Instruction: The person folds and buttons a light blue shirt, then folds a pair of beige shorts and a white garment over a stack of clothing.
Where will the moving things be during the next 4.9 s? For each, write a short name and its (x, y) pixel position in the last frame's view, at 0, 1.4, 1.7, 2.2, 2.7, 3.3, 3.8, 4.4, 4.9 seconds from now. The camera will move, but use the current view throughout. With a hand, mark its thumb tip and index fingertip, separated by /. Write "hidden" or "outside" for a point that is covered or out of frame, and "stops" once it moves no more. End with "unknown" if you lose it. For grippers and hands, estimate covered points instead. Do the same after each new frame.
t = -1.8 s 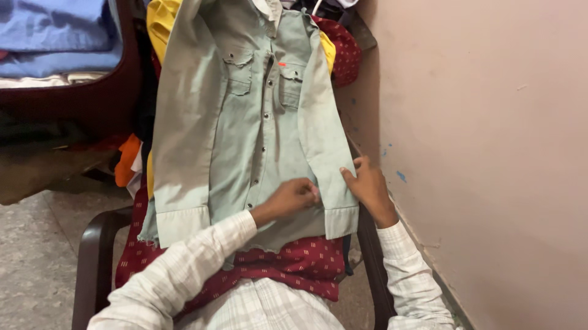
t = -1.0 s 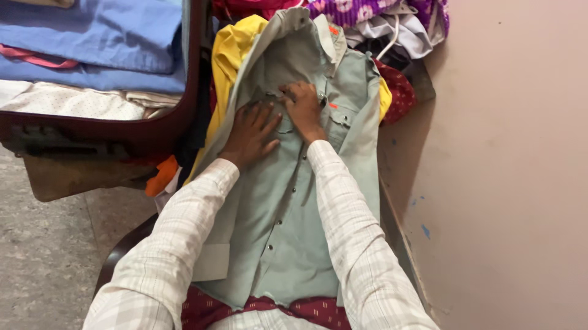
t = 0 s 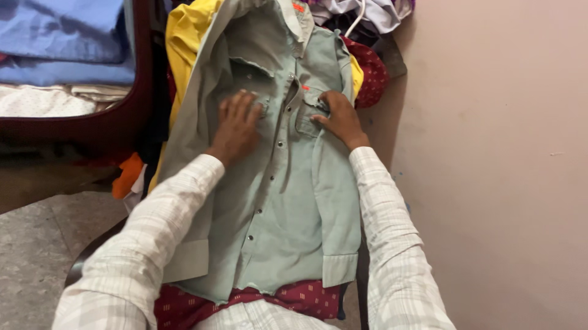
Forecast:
light blue-green button shirt: (271, 156) (271, 153) (271, 153) (261, 160) (262, 164) (263, 168) (266, 171) (263, 167) (255, 162)
left hand: (257, 131)/(263, 107) (302, 196)/(300, 173) (305, 210)/(301, 188) (325, 246)/(323, 240) (322, 249)/(330, 251) (309, 250)/(301, 226) (284, 229)/(308, 227) (277, 220)/(311, 222) (296, 246)/(301, 247)
right hand: (314, 118)/(324, 100) (310, 151)/(324, 126) (314, 199)/(331, 169) (327, 263)/(346, 234) (327, 259)/(322, 244) (335, 250)/(335, 243) (301, 294)/(298, 260) (300, 266)/(295, 249) (301, 249)/(298, 241)

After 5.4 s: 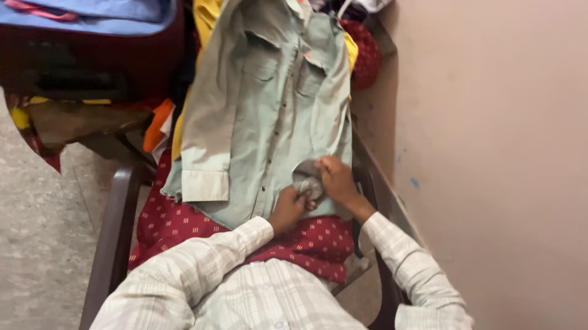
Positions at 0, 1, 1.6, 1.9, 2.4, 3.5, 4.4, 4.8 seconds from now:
left hand: (308, 192)/(314, 193) (316, 146)/(323, 136) (301, 186)/(313, 175) (232, 200)/(228, 165) (181, 129)/(192, 127) (179, 130)/(178, 134) (174, 140)/(166, 139) (186, 155)/(159, 132)
right hand: (321, 164)/(321, 163) (344, 187)/(336, 170) (347, 192)/(345, 182) (329, 185)/(333, 169) (215, 167)/(218, 146) (197, 197)/(198, 189) (229, 185)/(228, 172) (260, 161)/(263, 154)

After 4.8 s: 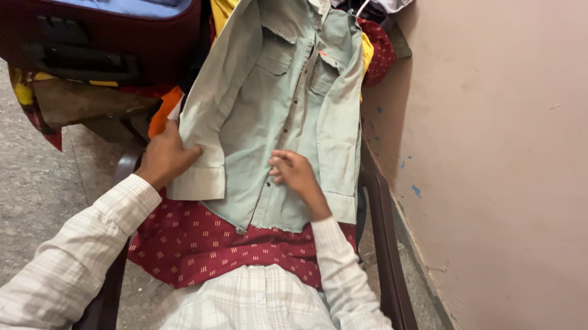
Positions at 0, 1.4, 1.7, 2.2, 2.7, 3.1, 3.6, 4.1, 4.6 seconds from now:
light blue-green button shirt: (283, 112) (279, 112) (276, 113) (260, 101) (278, 114) (284, 114) (283, 117) (283, 111) (276, 113)
left hand: (201, 147)/(176, 122) (229, 149)/(226, 136) (235, 173)/(238, 145) (176, 134)/(180, 131) (212, 145)/(204, 148) (159, 117)/(172, 123) (169, 121)/(180, 127) (225, 146)/(208, 119) (270, 170)/(270, 145)
right hand: (274, 159)/(276, 152) (281, 132)/(274, 135) (279, 74)/(281, 76) (243, 33)/(243, 31) (284, 153)/(290, 135) (395, 152)/(398, 136) (340, 163)/(341, 141) (324, 149)/(320, 143) (289, 109)/(288, 105)

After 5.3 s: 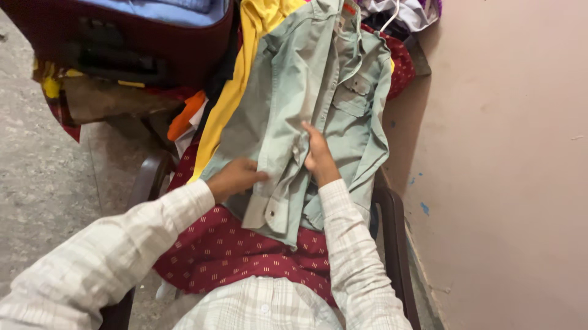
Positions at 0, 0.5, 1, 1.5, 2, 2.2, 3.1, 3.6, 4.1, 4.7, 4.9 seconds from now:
light blue-green button shirt: (303, 119) (312, 128) (308, 127) (311, 131) (308, 128) (308, 130) (310, 125) (309, 135) (305, 134) (301, 128) (303, 133)
left hand: (267, 175)/(263, 173) (253, 184)/(240, 167) (265, 183)/(259, 155) (249, 168)/(245, 147) (261, 179)/(256, 144) (244, 164)/(239, 142) (224, 159)/(216, 153) (265, 157)/(270, 141) (290, 178)/(292, 151) (302, 111)/(310, 83) (305, 70)/(305, 42)
right hand: (304, 123)/(298, 123) (367, 143)/(395, 135) (312, 161)/(325, 133) (354, 175)/(349, 176) (350, 179)/(343, 184) (345, 185)/(359, 170) (365, 187)/(366, 174) (350, 138)/(351, 130) (318, 30)/(323, 31) (350, 74)/(351, 68) (342, 89)/(355, 68)

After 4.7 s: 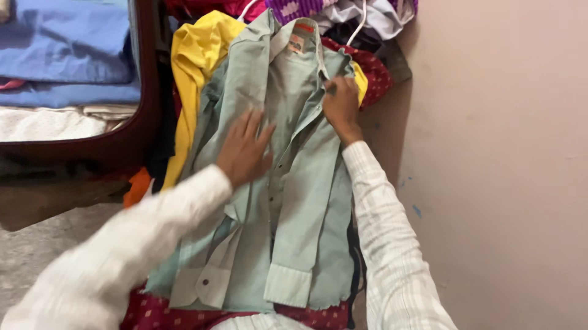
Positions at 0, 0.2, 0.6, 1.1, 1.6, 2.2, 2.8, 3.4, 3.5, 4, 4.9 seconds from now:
light blue-green button shirt: (276, 170) (282, 166) (279, 159) (270, 174) (274, 169) (278, 169) (284, 161) (280, 162) (273, 165) (259, 186) (260, 301)
beige shorts: (4, 9) (4, 9) (4, 9) (4, 9) (4, 9) (4, 9) (4, 9) (4, 9) (4, 9) (4, 9) outside
left hand: (271, 158)/(275, 126) (272, 99)/(269, 63) (258, 85)/(246, 53) (261, 162)/(255, 136) (246, 160)/(243, 155) (263, 174)/(257, 155) (285, 255)/(287, 244) (279, 302)/(285, 276) (276, 315)/(281, 286) (253, 310)/(261, 297) outside
right hand: (329, 91)/(329, 83) (321, 108)/(335, 80) (304, 109)/(319, 83) (282, 128)/(290, 114) (298, 33)/(298, 43) (296, 40)/(307, 46) (325, 72)/(339, 64) (336, 31)/(337, 39) (303, 52)/(309, 50) (265, 92)/(276, 66) (254, 110)/(264, 81)

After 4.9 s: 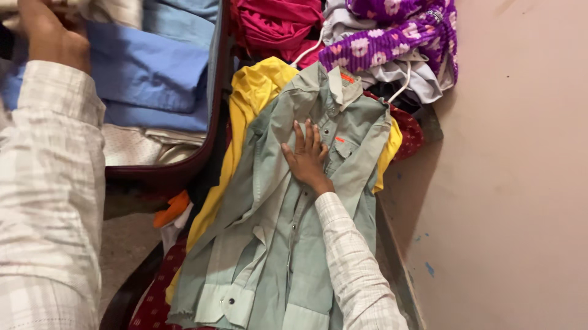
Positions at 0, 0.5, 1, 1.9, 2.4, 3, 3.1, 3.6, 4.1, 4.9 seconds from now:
beige shorts: (78, 11) (208, 132) (308, 219) (291, 200) (315, 213) (316, 226) (318, 224) (305, 237) (345, 181) (318, 163)
left hand: outside (246, 182)/(239, 158) (303, 304)/(295, 255) (288, 267)/(271, 231) (269, 246)/(270, 231) (281, 230)/(284, 219) (276, 233)/(280, 219) (269, 239)/(268, 232) (292, 175)/(296, 157) (295, 134)/(289, 119)
right hand: (284, 149)/(297, 125) (310, 150)/(284, 140) (332, 218)/(309, 198) (268, 231)/(280, 212) (361, 239)/(355, 227) (350, 230)/(352, 222) (352, 234)/(353, 224) (345, 238)/(345, 229) (402, 185)/(401, 176) (363, 154)/(370, 144)

